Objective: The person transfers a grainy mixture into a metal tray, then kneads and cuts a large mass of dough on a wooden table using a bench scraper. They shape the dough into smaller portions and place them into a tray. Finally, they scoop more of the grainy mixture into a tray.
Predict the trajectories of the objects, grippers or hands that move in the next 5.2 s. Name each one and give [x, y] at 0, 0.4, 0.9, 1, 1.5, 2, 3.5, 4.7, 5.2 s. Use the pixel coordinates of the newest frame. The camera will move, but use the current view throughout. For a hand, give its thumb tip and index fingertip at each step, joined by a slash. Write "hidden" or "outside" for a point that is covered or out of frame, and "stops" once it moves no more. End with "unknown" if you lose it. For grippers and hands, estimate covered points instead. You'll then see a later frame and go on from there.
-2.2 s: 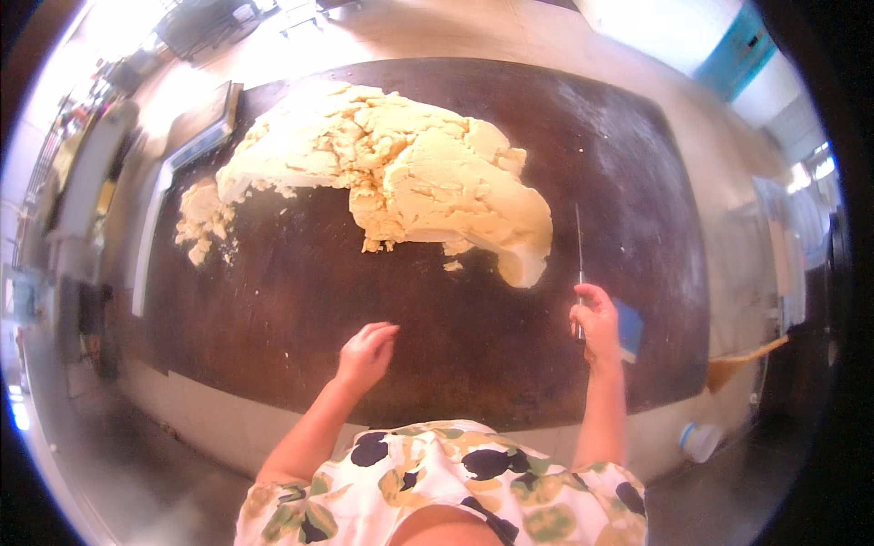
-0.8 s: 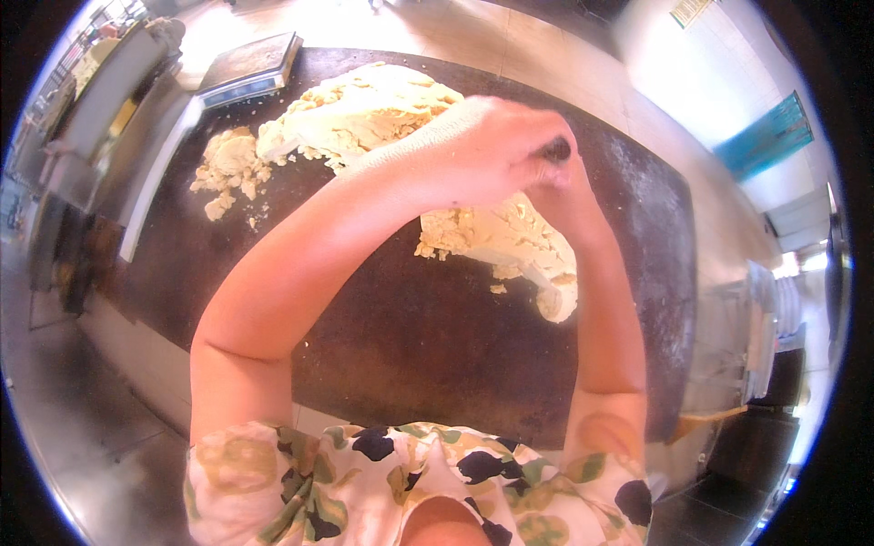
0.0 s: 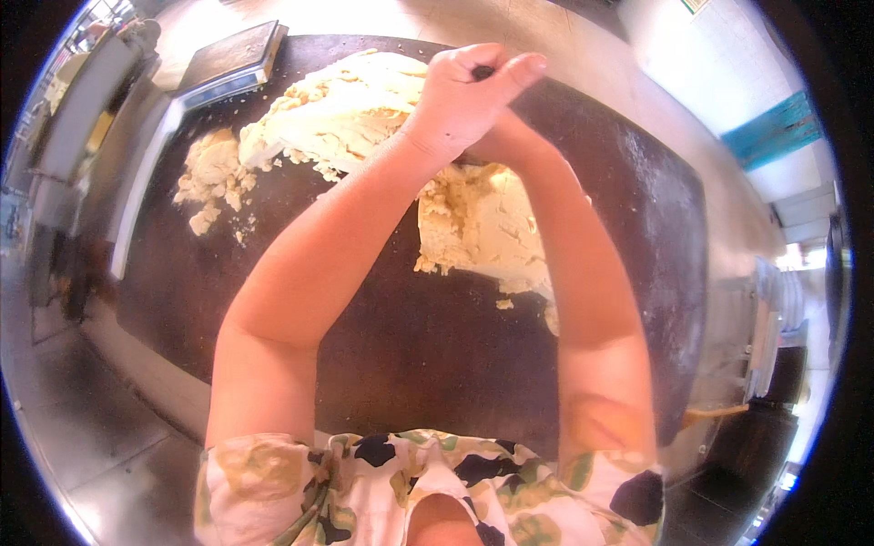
long cleaver knife: [482, 74] [464, 129] [448, 177] [449, 221] hidden hidden [542, 239] [620, 284] [624, 320]
thick dough slab, trimmed to a square block: hidden hidden hidden hidden hidden hidden [552, 255] [552, 255] [521, 246]
left hand: [555, 75]/[521, 95] [462, 68]/[462, 85] [455, 213]/[434, 237] [485, 200]/[462, 230] [582, 97]/[572, 116] [558, 131]/[545, 143] [590, 234]/[573, 248] [558, 209]/[557, 199] [496, 190]/[478, 181]
right hand: [439, 127]/[438, 120] [427, 143]/[434, 137] [427, 202]/[432, 202] [435, 197]/[441, 198] [509, 144]/[519, 127] [508, 162]/[516, 146] [536, 213]/[541, 213] [620, 268]/[626, 277] [619, 300]/[618, 296]

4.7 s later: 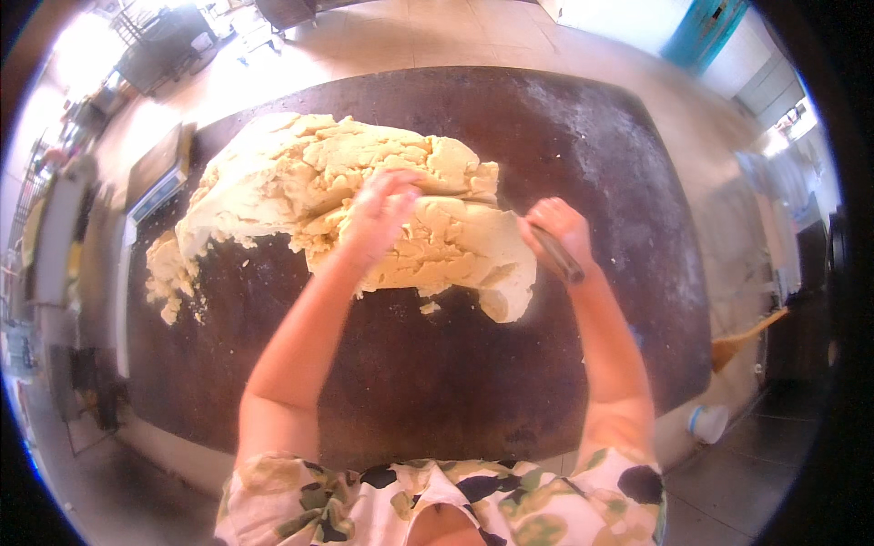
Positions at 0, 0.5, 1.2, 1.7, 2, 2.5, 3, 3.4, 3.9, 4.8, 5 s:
long cleaver knife: [544, 240] [583, 277] [585, 275] [585, 275] [585, 275] [585, 275] [585, 275] [585, 275] [583, 270] [401, 395] [383, 386]
thick dough slab, trimmed to a square block: [430, 246] [423, 244] [409, 246] [386, 330] [395, 337] [405, 369] [411, 375] [421, 364] stops
left hand: [408, 195]/[411, 185] [367, 202]/[360, 200] [370, 208]/[360, 201] [320, 371]/[317, 354] [343, 338]/[349, 315] [380, 394]/[384, 365] [386, 377]/[384, 345] [348, 362]/[337, 333] [309, 339]/[307, 327] [349, 297]/[368, 252] [428, 309]/[431, 264]
right hand: [527, 224]/[536, 231] [561, 258]/[558, 254] [430, 199]/[441, 203] [455, 341]/[462, 327] [469, 285]/[471, 279] [476, 394]/[476, 366] [459, 376]/[462, 350] [492, 362]/[501, 338] [567, 298]/[580, 300] [380, 472]/[393, 475] [373, 459]/[393, 462]

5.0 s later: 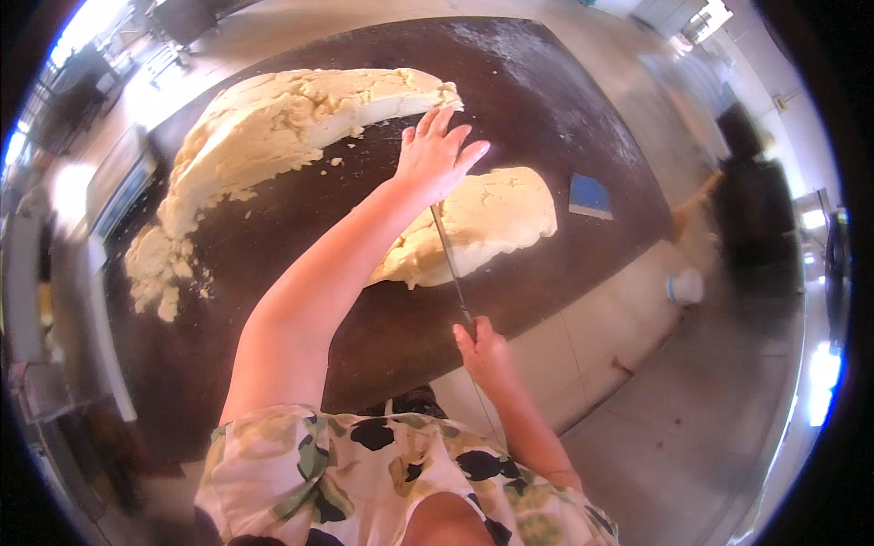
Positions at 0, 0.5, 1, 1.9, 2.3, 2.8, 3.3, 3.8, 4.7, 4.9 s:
long cleaver knife: [445, 246] [446, 245] [440, 242] [452, 223] [446, 220] [229, 185] [235, 234] [513, 209] [502, 219] [490, 220]
tapered dough block: hidden [403, 252] [400, 249] [386, 288] [386, 288] [235, 300] [122, 335] stops
left hand: [480, 146]/[461, 129] [472, 155]/[455, 144] [429, 168]/[422, 185] [365, 299]/[367, 290] [312, 268]/[334, 261] [140, 345]/[153, 320] [157, 385]/[155, 380] [349, 171]/[351, 163] [518, 150]/[506, 147] [511, 155]/[497, 149]
right hand: [456, 329]/[472, 330] [457, 301]/[467, 305] [449, 299]/[457, 297] [437, 301]/[440, 272] [427, 298]/[429, 274] [249, 296]/[236, 264] [265, 311]/[266, 306] [524, 284]/[525, 292] [532, 254]/[539, 266] [516, 257]/[523, 269]

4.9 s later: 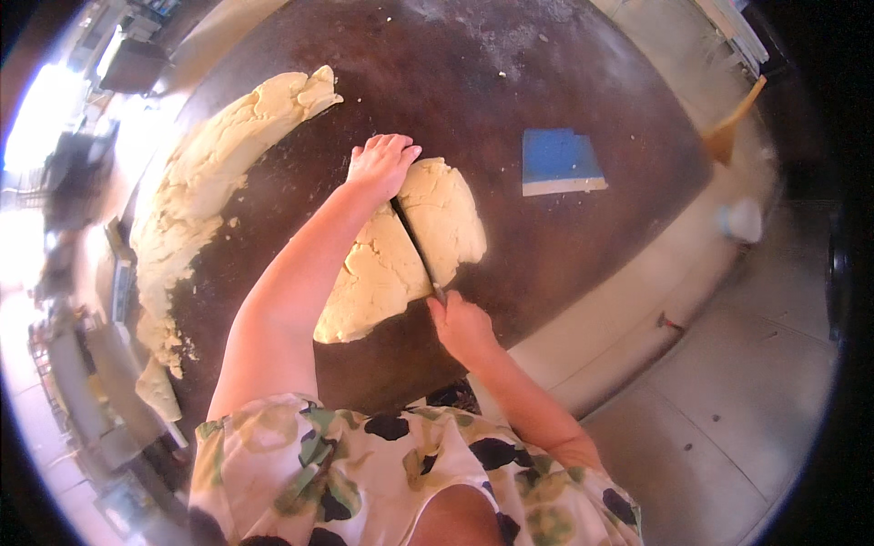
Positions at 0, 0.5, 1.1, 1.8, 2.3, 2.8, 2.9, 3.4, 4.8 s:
long cleaver knife: [414, 239] [424, 225] [554, 229] [545, 214] stops
thick dough slab, trimmed to a square block: [378, 270] [362, 272] [370, 337] [309, 338] [176, 393] stops
small rounded dough piece: [445, 216] [445, 216] [445, 216] [445, 216] [445, 216] [445, 216] [445, 216] [382, 224] [304, 252]
left hand: [415, 148]/[405, 138] [363, 189]/[351, 208] [377, 335]/[375, 297] [235, 355]/[267, 336] [163, 455]/[167, 439] [314, 409]/[304, 398] [317, 396]/[312, 388] [320, 346]/[316, 337] [296, 308]/[301, 300]
right hand: [430, 302]/[450, 310] [458, 318]/[475, 316] [511, 293]/[517, 277] [323, 333]/[325, 308] [174, 382]/[184, 365] [471, 185]/[481, 166] [491, 156]/[503, 143] [394, 202]/[405, 164] [283, 231]/[280, 217]

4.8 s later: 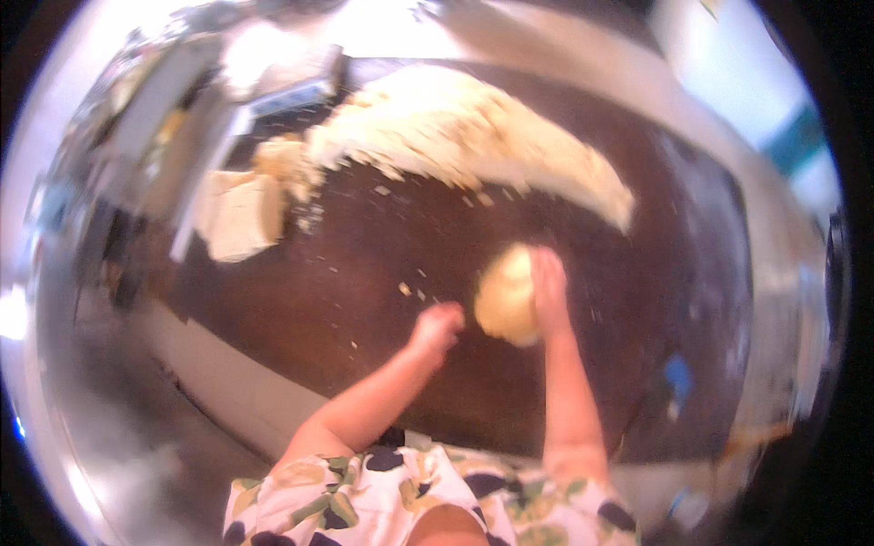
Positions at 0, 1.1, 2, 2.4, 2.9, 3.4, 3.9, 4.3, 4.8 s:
long cleaver knife: [651, 407] [651, 407] [651, 407] [651, 407] [649, 421] [659, 367] [520, 145] [503, 145] [497, 134]
small rounded dough piece: [511, 293] [205, 228] hidden hidden hidden hidden hidden hidden hidden
left hand: [453, 312]/[457, 310] [177, 220]/[196, 195] [240, 281]/[253, 270] [296, 363]/[310, 344] [378, 383]/[393, 359] [406, 299]/[406, 277] [411, 294]/[414, 281] [483, 107]/[480, 108] [519, 81]/[511, 81]
right hand: [531, 273]/[532, 259] [339, 286]/[338, 279] [365, 351]/[378, 346] [511, 391]/[524, 386] [610, 464]/[625, 461] [605, 401]/[604, 403] [499, 201]/[495, 212] [481, 197]/[486, 203] [465, 183]/[473, 192]

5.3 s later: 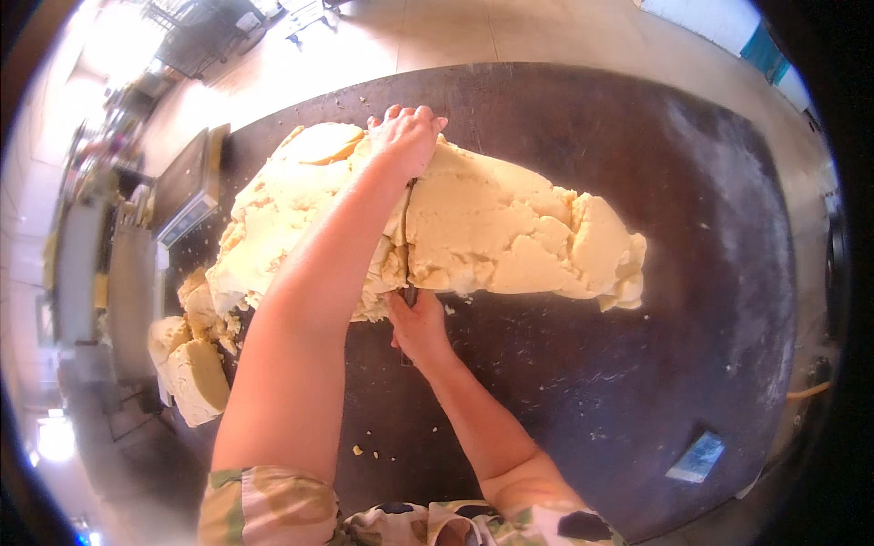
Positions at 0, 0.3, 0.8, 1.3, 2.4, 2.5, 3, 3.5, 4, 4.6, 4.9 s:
long cleaver knife: [407, 232] [405, 232] [403, 232] [396, 253] [405, 261] [405, 261] [405, 261] [405, 261] [405, 261] [407, 261] [449, 420]
long dough wedge: [519, 232] [519, 232] [519, 232] [519, 232] [519, 232] [519, 232] [502, 232] [502, 347] [511, 378] [502, 434] [511, 451]
left hand: [436, 128]/[427, 120] [443, 192]/[446, 160] [348, 436]/[341, 420] [352, 440]/[341, 422] [349, 443]/[337, 424] [345, 442]/[333, 425] [402, 413]/[405, 401] [377, 392]/[379, 366] [458, 445]/[468, 392] [409, 322]/[394, 315] [432, 436]/[412, 430]
right hand: [389, 292]/[396, 300] [405, 280]/[416, 272] [414, 291]/[422, 273] [411, 303]/[425, 276] [490, 171]/[505, 180] [488, 175]/[502, 178] [463, 164]/[488, 173] [471, 375]/[496, 334] [576, 351]/[580, 320] [576, 424]/[576, 407] [536, 476]/[555, 429]

